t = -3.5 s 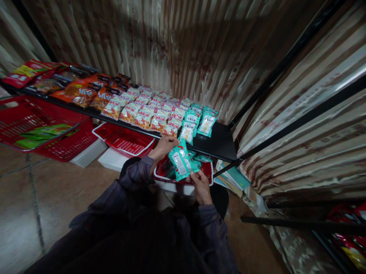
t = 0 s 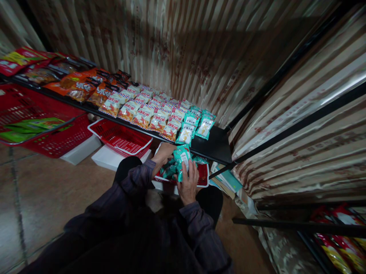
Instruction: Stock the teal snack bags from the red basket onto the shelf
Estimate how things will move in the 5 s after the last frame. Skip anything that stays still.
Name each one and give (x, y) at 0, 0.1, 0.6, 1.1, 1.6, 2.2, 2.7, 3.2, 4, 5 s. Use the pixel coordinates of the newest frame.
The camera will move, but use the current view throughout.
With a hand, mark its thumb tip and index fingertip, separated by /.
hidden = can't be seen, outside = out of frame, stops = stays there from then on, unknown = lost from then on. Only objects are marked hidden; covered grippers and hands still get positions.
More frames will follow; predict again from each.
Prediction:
teal snack bag: (183, 161) (183, 161) (189, 161) (191, 163) (190, 165) (184, 165) (185, 169) (190, 163) (193, 165) (192, 156)
right hand: (178, 175)/(183, 163) (178, 175)/(183, 162) (188, 172)/(196, 163) (198, 170)/(198, 163) (197, 174)/(194, 167) (196, 173)/(193, 168) (196, 159)/(197, 160) (205, 158)/(205, 159) (206, 157)/(206, 159) (196, 166)/(196, 165)

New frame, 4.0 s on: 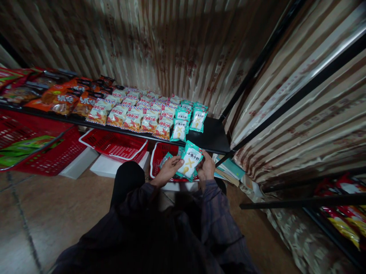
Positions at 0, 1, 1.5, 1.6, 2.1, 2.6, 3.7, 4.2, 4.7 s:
teal snack bag: (190, 161) (188, 152) (192, 153) (193, 152) (201, 145) (201, 130) (198, 127) stops
left hand: (186, 162)/(183, 159) (186, 152)/(183, 152) unknown
right hand: (202, 150)/(203, 153) (193, 161)/(193, 160) (195, 163)/(196, 159) (197, 163)/(198, 159) (205, 156)/(205, 152) (203, 136)/(204, 135) (199, 134)/(201, 133) (199, 133)/(203, 130) unknown

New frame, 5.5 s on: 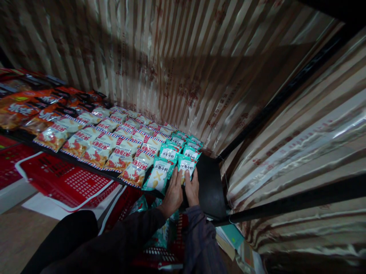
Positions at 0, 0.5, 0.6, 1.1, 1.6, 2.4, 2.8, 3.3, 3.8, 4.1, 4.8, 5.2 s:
teal snack bag: (186, 169) (186, 169) (187, 170) (188, 173) (187, 171) (182, 180) stops
left hand: (177, 187)/(181, 171) (178, 187)/(179, 170) (179, 185)/(179, 170) (180, 184)/(179, 170) (180, 190)/(180, 173) (153, 201)/(159, 183) (156, 197)/(161, 181) (157, 190)/(160, 177) (157, 191)/(160, 177) (157, 192)/(161, 177) (156, 193)/(162, 179) (140, 190)/(145, 175)
right hand: (188, 172)/(193, 165) (189, 174)/(196, 169) (188, 175)/(196, 169) (186, 177)/(196, 170) (189, 182)/(199, 174) (178, 195)/(184, 184) (167, 195)/(172, 183) (161, 187)/(166, 176) (162, 183)/(170, 171) (162, 182)/(171, 170) (163, 185)/(170, 171) (162, 187)/(169, 172)

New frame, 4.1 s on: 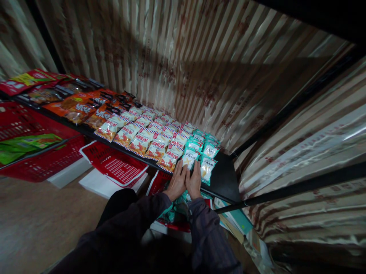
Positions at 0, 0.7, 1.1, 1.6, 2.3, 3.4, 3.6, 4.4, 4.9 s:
left hand: (185, 176)/(187, 165) (185, 177)/(188, 167) (172, 173)/(176, 163) (174, 171)/(173, 159) (176, 167)/(174, 155) (178, 161)/(175, 150) stops
right hand: (189, 169)/(195, 161) (190, 172)/(194, 161) (189, 172)/(194, 162) (188, 172)/(193, 162) (187, 172)/(195, 162) (187, 162)/(193, 153) (186, 161)/(193, 152) (184, 164)/(191, 154) (184, 164)/(190, 154)

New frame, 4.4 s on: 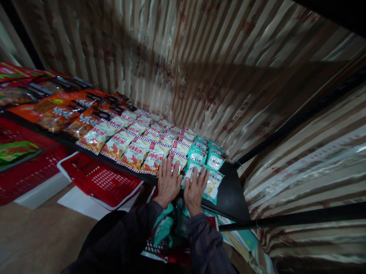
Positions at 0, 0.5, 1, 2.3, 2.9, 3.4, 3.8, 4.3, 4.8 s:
left hand: (180, 175)/(178, 161) (178, 175)/(177, 161) (180, 172)/(178, 158) (181, 172)/(181, 159) (181, 172)/(183, 160) (182, 172)/(183, 159) (179, 173)/(181, 159) (173, 169)/(172, 155) (171, 178)/(175, 164)

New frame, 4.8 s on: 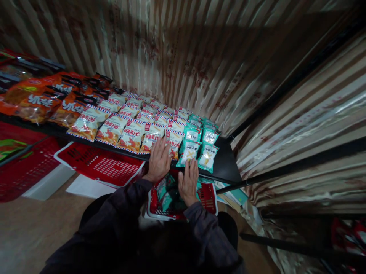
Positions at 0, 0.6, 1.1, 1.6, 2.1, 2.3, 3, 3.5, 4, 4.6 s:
left hand: (169, 156)/(171, 142) (187, 177)/(194, 165) (195, 165)/(194, 153) (195, 162)/(196, 148) (195, 158)/(194, 144) (196, 156)/(194, 143) unknown
right hand: (181, 173)/(188, 161) (207, 170)/(215, 160) (203, 157)/(212, 149) (202, 158)/(212, 149) (202, 156)/(210, 147) (201, 156)/(209, 146) (201, 155)/(214, 146) (201, 155)/(212, 146) (204, 154)/(213, 146) (212, 150)/(216, 146)

